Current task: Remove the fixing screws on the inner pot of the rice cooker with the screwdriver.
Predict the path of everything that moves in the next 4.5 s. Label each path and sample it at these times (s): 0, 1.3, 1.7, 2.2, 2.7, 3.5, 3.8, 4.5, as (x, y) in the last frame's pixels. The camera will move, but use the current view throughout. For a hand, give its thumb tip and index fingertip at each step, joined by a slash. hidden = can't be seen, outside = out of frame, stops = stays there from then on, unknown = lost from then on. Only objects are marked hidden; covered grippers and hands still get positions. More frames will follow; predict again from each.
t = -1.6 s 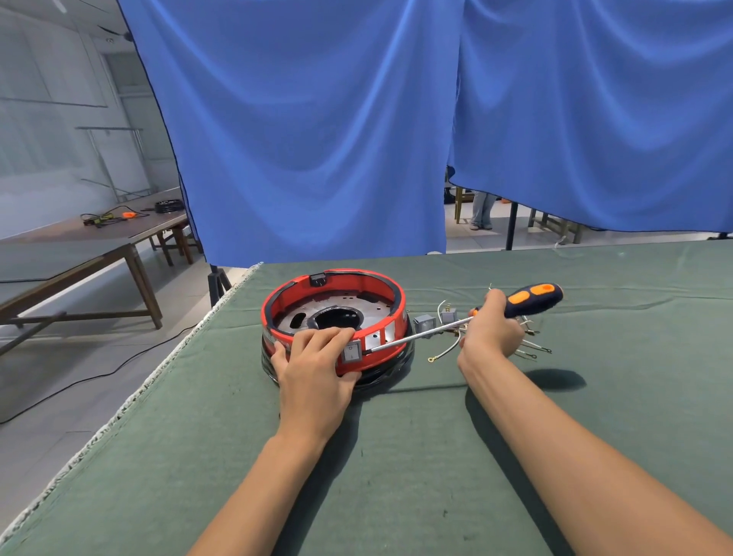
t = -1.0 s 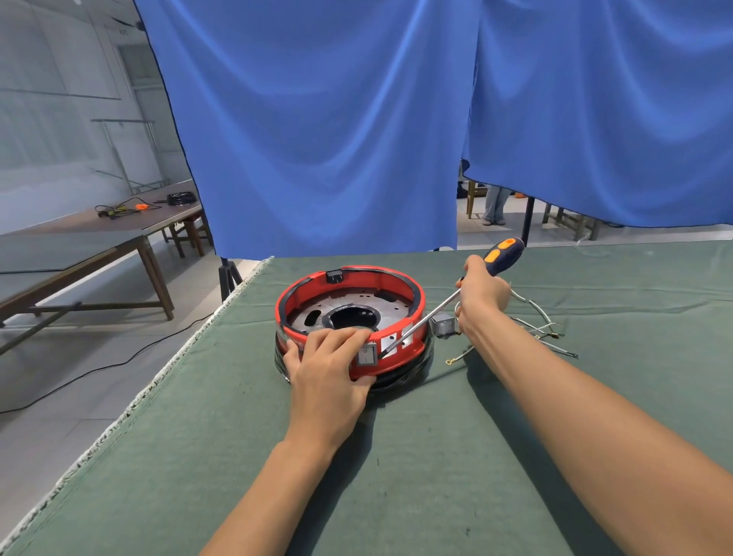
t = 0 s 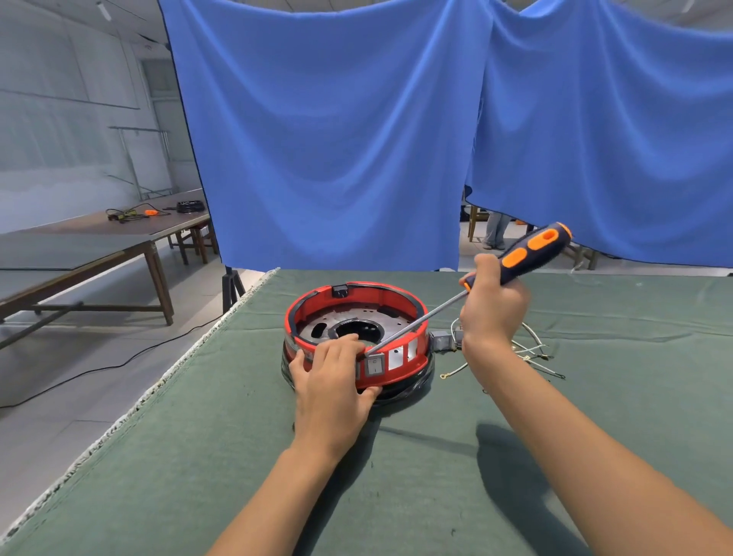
black and orange screwdriver: (512, 261) (457, 222) (456, 227) (402, 187) (385, 178) (404, 184) (334, 184) (374, 211)
left hand: (375, 396)/(364, 350) (372, 383)/(362, 339) (371, 383)/(361, 340) (374, 384)/(363, 346) (375, 384)/(361, 344) (371, 380)/(361, 340) (374, 394)/(359, 353) (375, 386)/(362, 347)
right hand: (478, 259)/(470, 278) (419, 224)/(433, 259) (419, 227)/(433, 265) (379, 204)/(402, 231) (366, 197)/(383, 227) (378, 210)/(395, 233) (323, 211)/(343, 224) (350, 231)/(384, 245)

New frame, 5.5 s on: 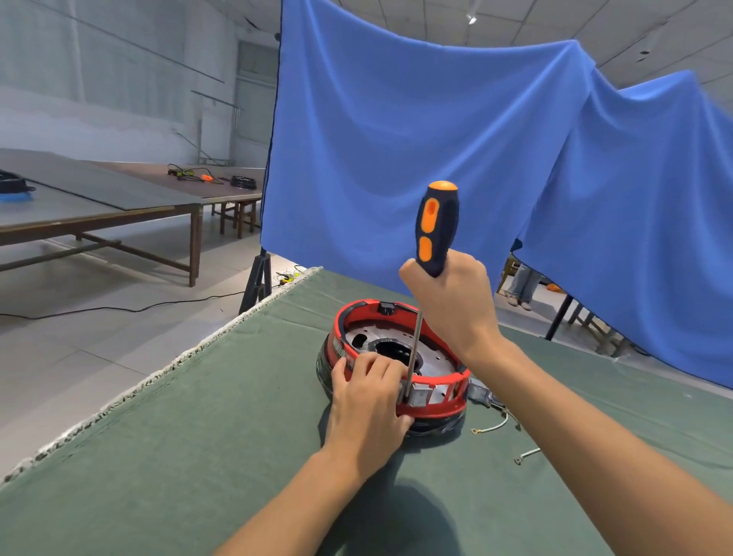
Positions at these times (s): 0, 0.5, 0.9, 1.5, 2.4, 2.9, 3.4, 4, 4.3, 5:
black and orange screwdriver: (432, 251) (377, 241) (437, 254) (379, 253) (629, 396) (617, 403) (603, 411) (553, 394) (557, 401) (552, 363)
red and black rice cooker base: (396, 362) (395, 362) (396, 362) (397, 363) (409, 366) (411, 366) (410, 366) (409, 365) (409, 365) (424, 371)
small gray square switch: (419, 395) (419, 395) (419, 395) (419, 395) (419, 395) (419, 395) (419, 395) (411, 402) (409, 406) (462, 377)
left hand: (411, 421)/(403, 380) (414, 402)/(402, 364) (411, 407)/(406, 364) (412, 402)/(400, 368) (411, 426)/(405, 378) (411, 422)/(405, 377) (408, 426)/(404, 380) (410, 427)/(406, 382) (411, 426)/(419, 376) (491, 383)/(461, 356)
right hand: (412, 267)/(442, 287) (366, 261)/(395, 274) (416, 271)/(442, 293) (371, 271)/(400, 281) (590, 376)/(566, 382) (579, 384)/(564, 393) (570, 390)/(553, 401) (524, 378)/(515, 389) (524, 385)/(514, 394) (507, 373)/(519, 379)

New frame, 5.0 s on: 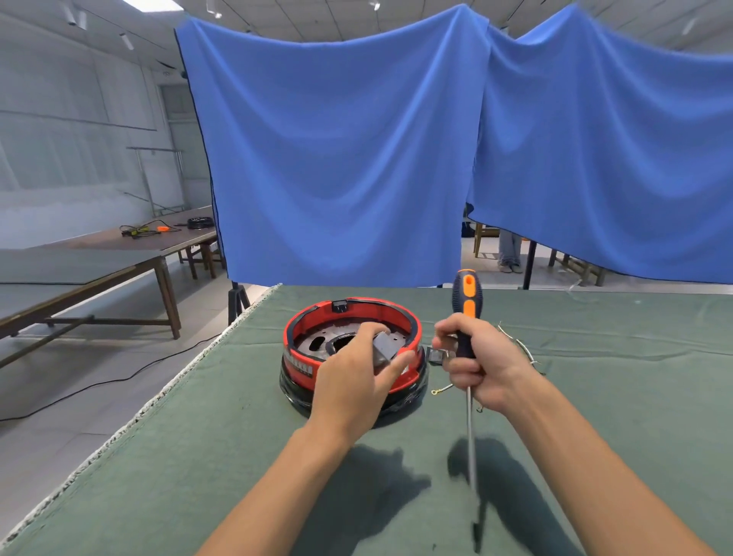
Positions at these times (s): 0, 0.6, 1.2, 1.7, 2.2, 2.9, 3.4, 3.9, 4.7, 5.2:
black and orange screwdriver: (467, 312) (498, 321) (488, 334) (493, 315) (521, 310) (559, 349) (559, 352) (559, 367) (497, 285) (504, 293)
small gray square switch: (385, 349) (466, 335) (470, 356) (469, 364) stops
left hand: (413, 346)/(387, 330) (410, 366)/(395, 344) (361, 379)/(357, 360) (369, 389)/(374, 359) (361, 389)/(353, 350) (383, 400)/(365, 362) (386, 396)/(366, 361) (388, 390)/(370, 356) (387, 397)/(371, 361) (374, 410)/(361, 360)
right hand: (434, 332)/(442, 334) (460, 330)/(476, 341) (462, 347)/(476, 359) (467, 330)/(489, 339) (492, 307)/(482, 336) (526, 333)/(505, 346) (525, 334)/(497, 351) (528, 349)/(504, 361) (477, 278)/(463, 298) (478, 287)/(463, 309)

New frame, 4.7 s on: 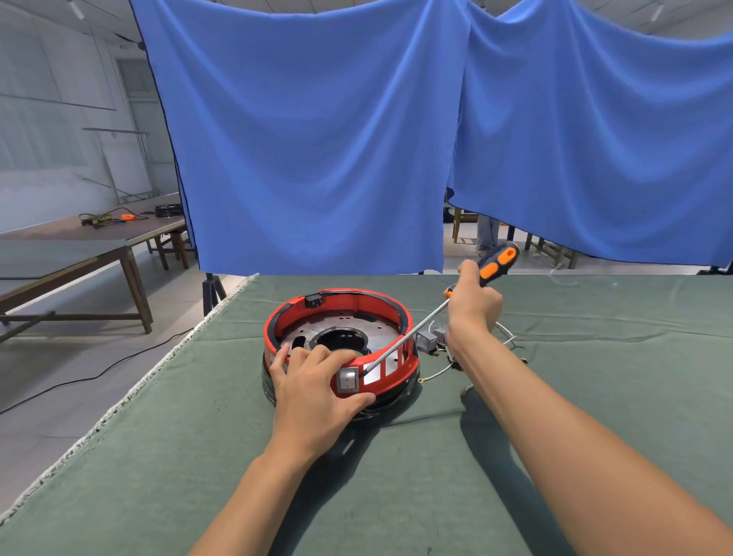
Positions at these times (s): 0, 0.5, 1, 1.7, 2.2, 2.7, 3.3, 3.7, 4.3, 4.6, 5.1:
black and orange screwdriver: (487, 272) (495, 280) (503, 317) (502, 294) (499, 303) (483, 269) (491, 226) (466, 224) (434, 206) (387, 187) (377, 185)
left hand: (374, 393)/(357, 355) (361, 406)/(347, 354) (361, 398)/(347, 351) stops
right hand: (466, 265)/(451, 286) (469, 275)/(452, 297) (480, 307)/(460, 324) (475, 286)/(457, 311) (475, 297)/(455, 318) (456, 262)/(443, 296) (459, 222)/(443, 252) (436, 223)/(424, 253) (404, 212)/(405, 247) (361, 199)/(378, 230) (355, 203)/(371, 233)

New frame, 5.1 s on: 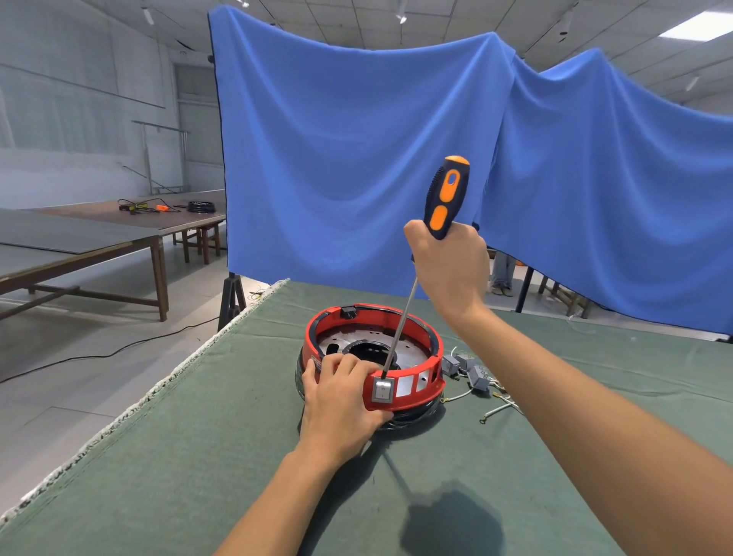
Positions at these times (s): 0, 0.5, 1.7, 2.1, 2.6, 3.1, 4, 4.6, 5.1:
black and orange screwdriver: (439, 218) (450, 221) (409, 227) (382, 248) (327, 251) (358, 246) (502, 240) (501, 247) (448, 220)
right hand: (419, 230)/(424, 257) (426, 230)/(433, 257) (390, 238)/(401, 265) (369, 261)/(384, 284) (321, 266)/(343, 278) (344, 266)/(362, 283) (468, 247)/(471, 275) (468, 252)/(469, 279) (428, 235)/(435, 258)

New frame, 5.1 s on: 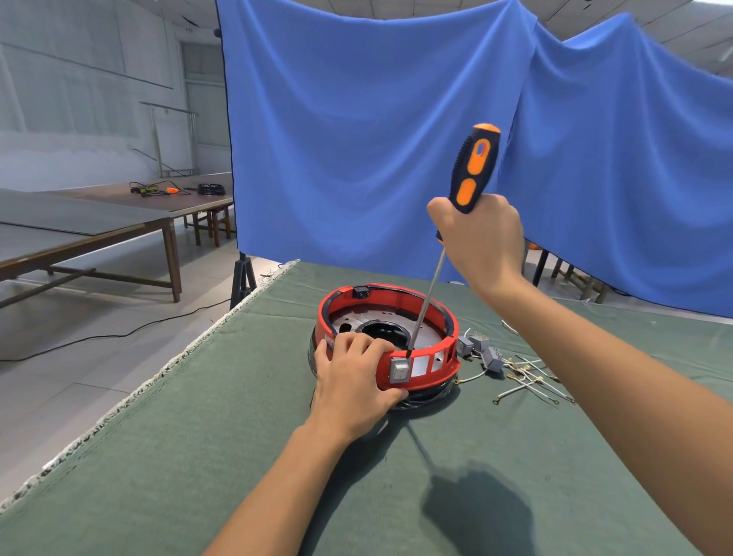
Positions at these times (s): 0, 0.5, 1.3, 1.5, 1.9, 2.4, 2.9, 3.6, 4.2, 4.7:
black and orange screwdriver: (466, 193) (416, 186) (570, 291) (580, 315) (582, 333) (561, 317) (570, 319) (517, 328) (540, 359) (516, 327)
red and black rice cooker base: (386, 342) (384, 339) (389, 339) (390, 339) (393, 338) (391, 339) (395, 340) (395, 340) (397, 338) (428, 360)
small gray square switch: (400, 370) (400, 370) (400, 370) (400, 370) (401, 368) (400, 370) (412, 365) (471, 323) (512, 374) (504, 363)
left hand: (407, 383)/(395, 341) (409, 382)/(397, 341) (409, 385)/(399, 341) (409, 391)/(399, 347) (410, 391)/(403, 344) (413, 386)/(408, 347) (429, 372)/(418, 347) (493, 328)/(466, 305) (424, 357)/(409, 352) (425, 380)/(423, 382)
right hand: (445, 209)/(452, 234) (402, 198)/(418, 219) (539, 284)/(524, 301) (550, 304)/(535, 319) (555, 321)/(538, 332) (534, 308)/(519, 321) (530, 315)/(529, 333) (484, 305)/(490, 333) (515, 373)/(527, 380) (486, 328)/(500, 350)

